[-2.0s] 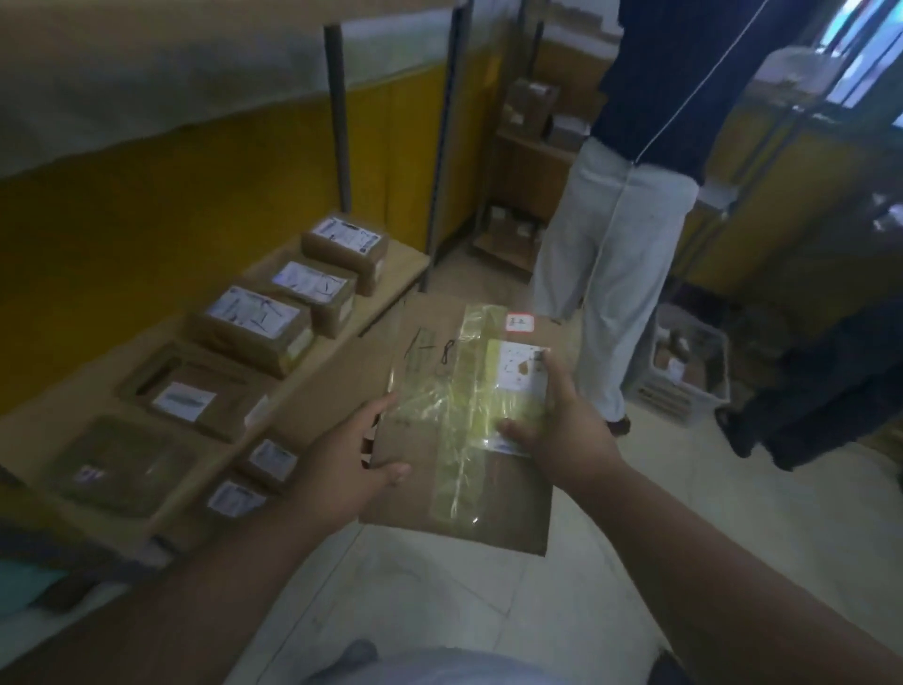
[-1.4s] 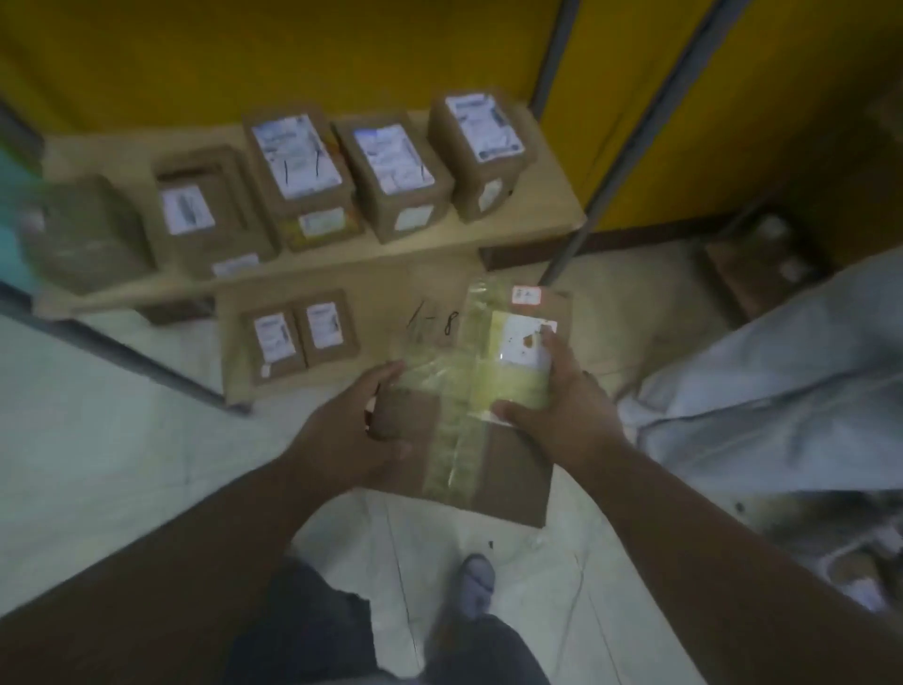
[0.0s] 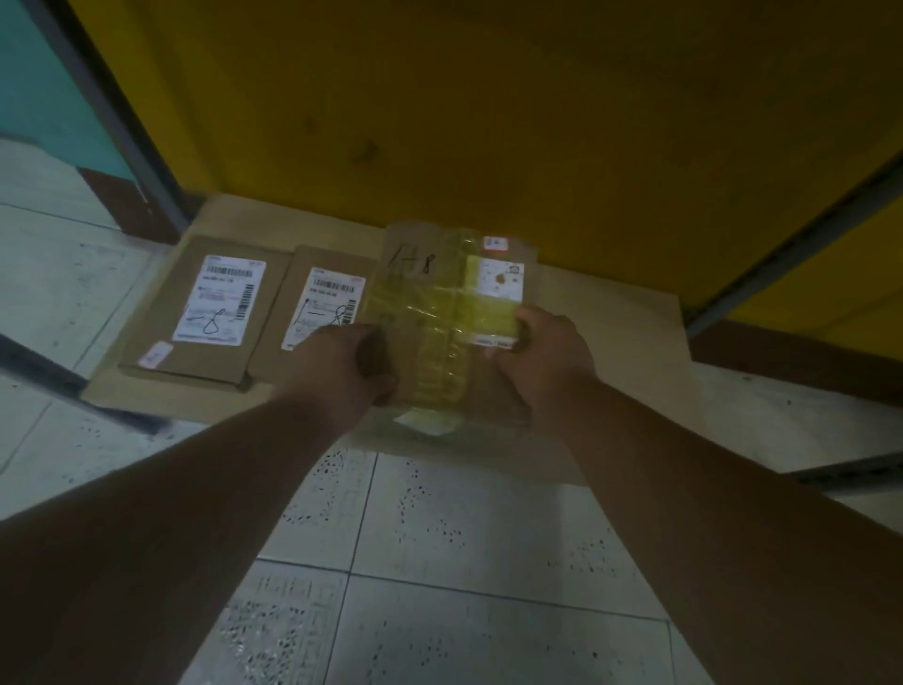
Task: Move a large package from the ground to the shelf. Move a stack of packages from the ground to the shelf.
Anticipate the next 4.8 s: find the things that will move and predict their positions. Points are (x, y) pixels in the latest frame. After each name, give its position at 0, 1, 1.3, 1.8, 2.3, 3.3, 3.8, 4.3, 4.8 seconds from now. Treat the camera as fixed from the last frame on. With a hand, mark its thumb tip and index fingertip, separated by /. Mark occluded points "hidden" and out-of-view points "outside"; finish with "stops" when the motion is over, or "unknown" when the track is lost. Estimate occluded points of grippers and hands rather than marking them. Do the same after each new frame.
large brown box with yellow tape: (449, 332) (489, 318) stops

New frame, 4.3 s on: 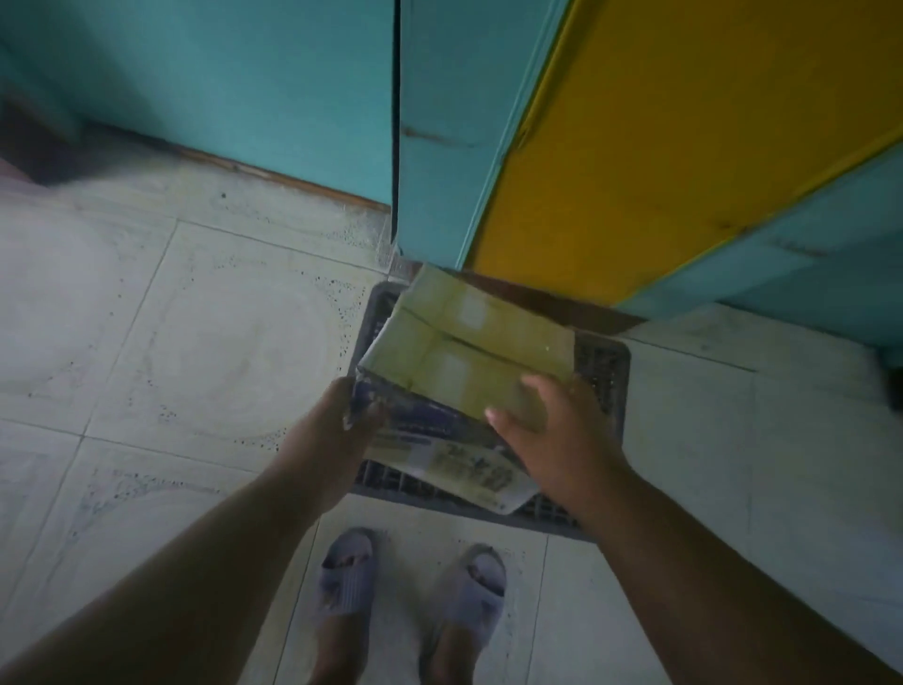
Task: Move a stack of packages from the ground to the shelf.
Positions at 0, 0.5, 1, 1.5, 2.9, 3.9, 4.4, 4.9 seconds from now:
white and blue printed carton: (466, 381) outside hidden hidden hidden hidden hidden hidden

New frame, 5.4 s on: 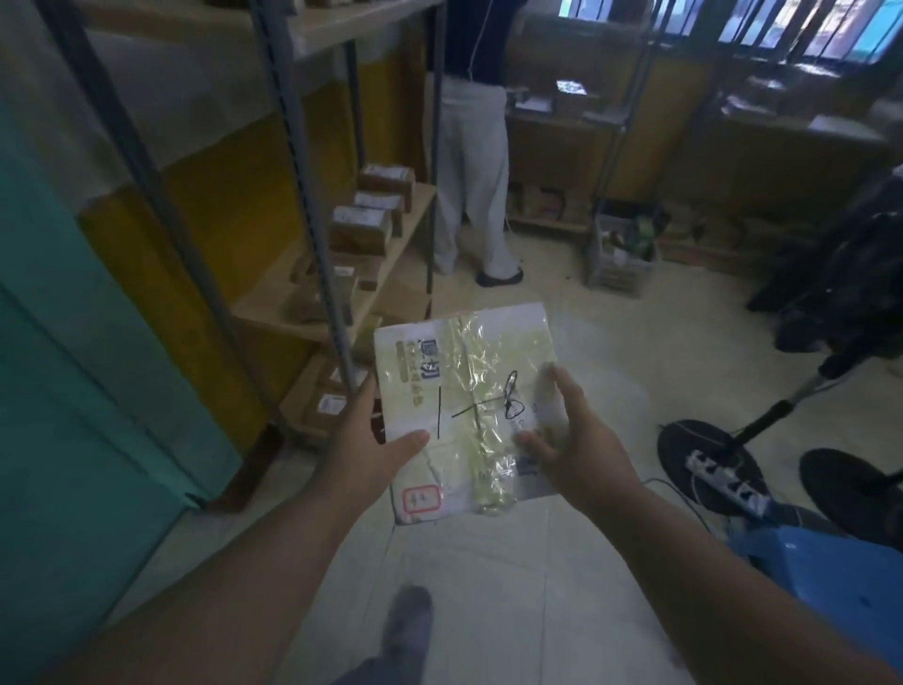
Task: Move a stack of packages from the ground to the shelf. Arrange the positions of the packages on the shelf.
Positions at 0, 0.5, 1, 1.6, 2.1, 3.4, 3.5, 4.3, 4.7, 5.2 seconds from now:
white and blue printed carton: (470, 412) (596, 258) (539, 200) (489, 203) (433, 266) (410, 269) (410, 269) (410, 269) hidden hidden
left hand: (426, 430)/(400, 371) (563, 284)/(557, 242) (524, 224)/(508, 199) (491, 216)/(464, 212) (432, 288)/(418, 284) (467, 269)/(450, 270) (482, 251)/(464, 253) (487, 123)/(464, 114) (432, 29)/(406, 2) outside
right hand: (516, 430)/(552, 361) (617, 275)/(641, 251) (558, 209)/(560, 185) (500, 208)/(489, 199) (444, 263)/(435, 258) (455, 241)/(444, 236) (473, 221)/(458, 216) (522, 18)/outside outside outside

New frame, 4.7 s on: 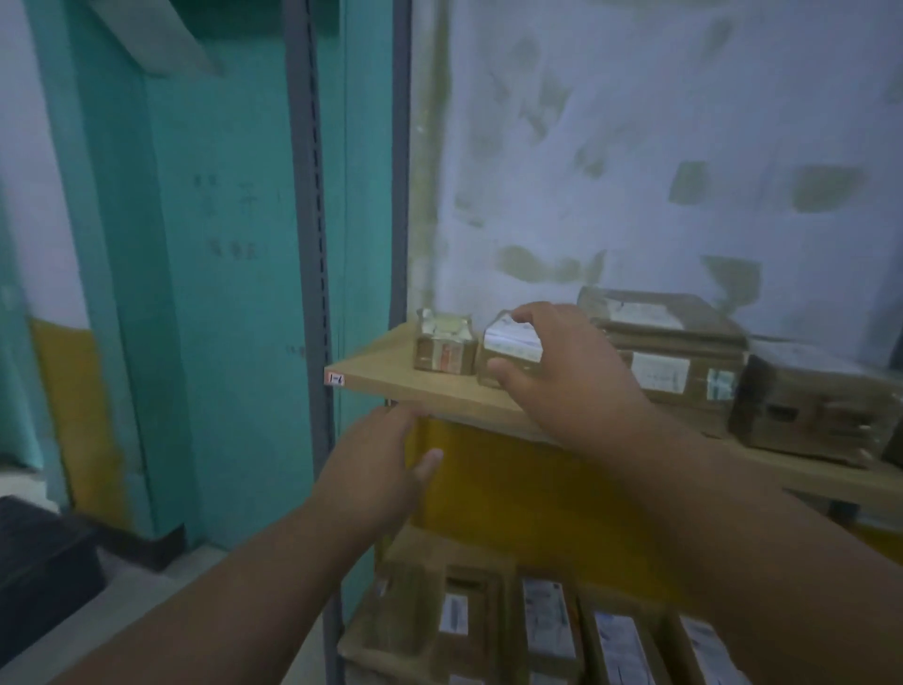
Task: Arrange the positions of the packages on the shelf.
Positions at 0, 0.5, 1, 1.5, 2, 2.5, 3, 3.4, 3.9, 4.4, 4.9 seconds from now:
small taped box with yellowish label: (446, 343) (451, 341) (419, 347) (418, 345) (395, 338) stops
small brown box with white label on top: (508, 347) (508, 347) (508, 347) (508, 347) (511, 344) (484, 345) (485, 344) (474, 340) stops
large brown box wrapped in clear tape: (666, 356) (666, 356) (666, 356) (666, 356) (666, 356) (666, 356) (666, 356) (638, 351) (623, 353) (605, 348) (602, 342)
medium taped brown box with black print: (815, 403) (815, 403) (815, 403) (815, 403) (815, 403) (815, 403) (815, 403) (815, 403) (815, 403) (815, 403) (757, 382)
left hand: (443, 445)/(433, 400) (440, 343)/(445, 304) (383, 343)/(395, 329) (375, 334)/(380, 324) (484, 349)/(489, 319) (461, 340)/(460, 321) (450, 331)/(456, 296) (563, 341)/(577, 307) (577, 335)/(586, 314) (561, 329)/(569, 308) (657, 381)/(675, 359)
right hand: (490, 358)/(509, 307) (488, 327)/(496, 304) (418, 349)/(429, 345) (421, 339)/(434, 315) (523, 345)/(534, 343) (494, 337)/(501, 331) (493, 328)/(507, 301) (655, 328)/(669, 295) (660, 334)/(674, 328) (639, 327)/(646, 325) (787, 374)/(797, 341)

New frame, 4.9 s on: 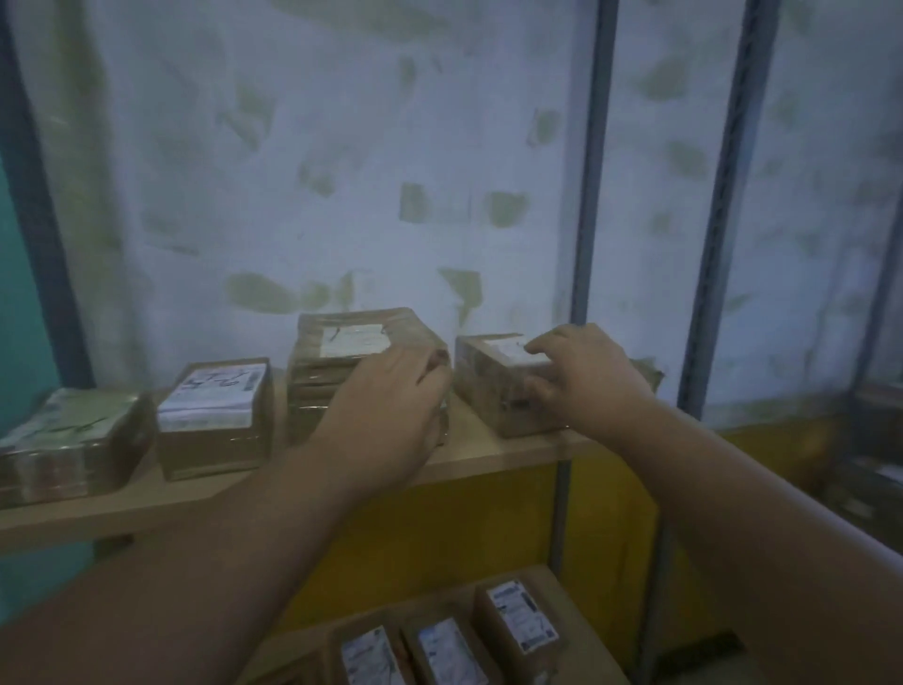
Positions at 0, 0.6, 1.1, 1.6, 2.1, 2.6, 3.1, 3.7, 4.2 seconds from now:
medium taped brown box with black print: (505, 381) (501, 383) (526, 379) (511, 376) (511, 376) (511, 376) (511, 376) hidden hidden
small crumpled taped parcel: (648, 374) (648, 374) (648, 374) (589, 378) (618, 374) (661, 361) hidden hidden hidden
left hand: (429, 413)/(440, 386) (505, 385)/(495, 364) (522, 377)/(514, 338) (560, 378)/(560, 353) (608, 387)/(610, 373) (600, 467)/(586, 433) outside outside outside
right hand: (525, 377)/(525, 346) (536, 375)/(539, 369) (564, 364)/(551, 332) (614, 392)/(599, 374) (629, 388)/(629, 380) (628, 391)/(612, 364) outside/(269, 616) outside outside

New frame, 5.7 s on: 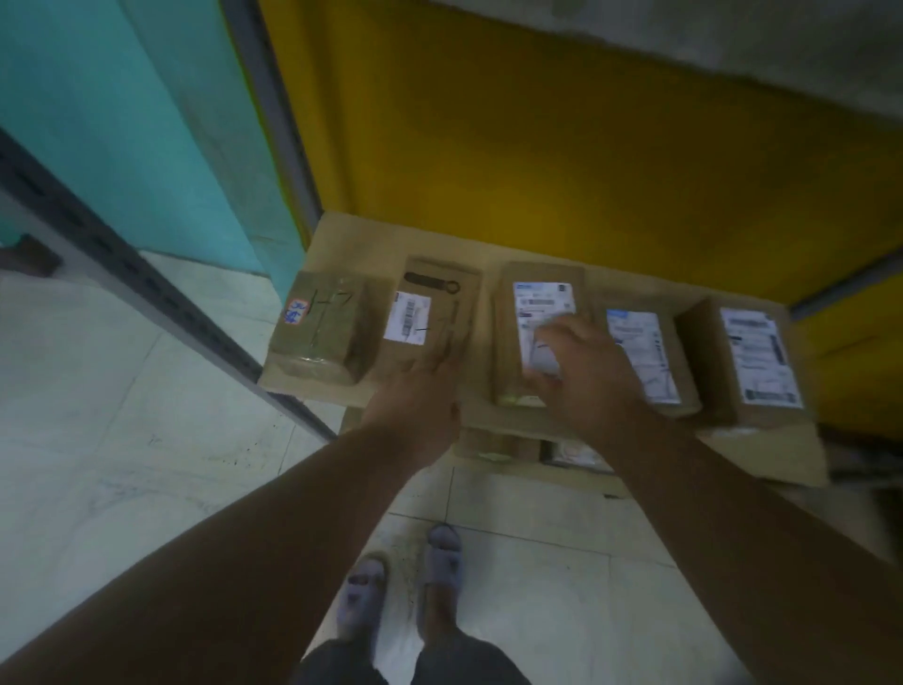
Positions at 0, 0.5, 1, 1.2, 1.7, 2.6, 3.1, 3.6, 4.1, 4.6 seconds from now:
brown box with blue-marked label: (649, 356) (649, 356) (649, 364) (653, 359) (691, 371) (747, 453) hidden hidden hidden hidden
tall brown box with black-and-white label: (748, 360) (748, 360) (748, 360) (747, 353) (798, 373) outside hidden hidden hidden hidden
left hand: (454, 398)/(456, 354) (494, 371)/(502, 352) (618, 423)/(624, 397) (656, 426)/(670, 379) (655, 414)/(686, 369) (433, 537)/(446, 473) (359, 509)/(361, 470) (371, 447)/(382, 426) (370, 435)/(384, 420) (409, 432)/(417, 423)
right hand: (530, 373)/(540, 334) (531, 393)/(534, 372) (701, 432)/(707, 389) (728, 429)/(741, 371) (756, 431)/(769, 373) (559, 521)/(589, 435) (390, 501)/(401, 459) (410, 437)/(414, 416) (393, 434)/(395, 420) (436, 435)/(439, 416)

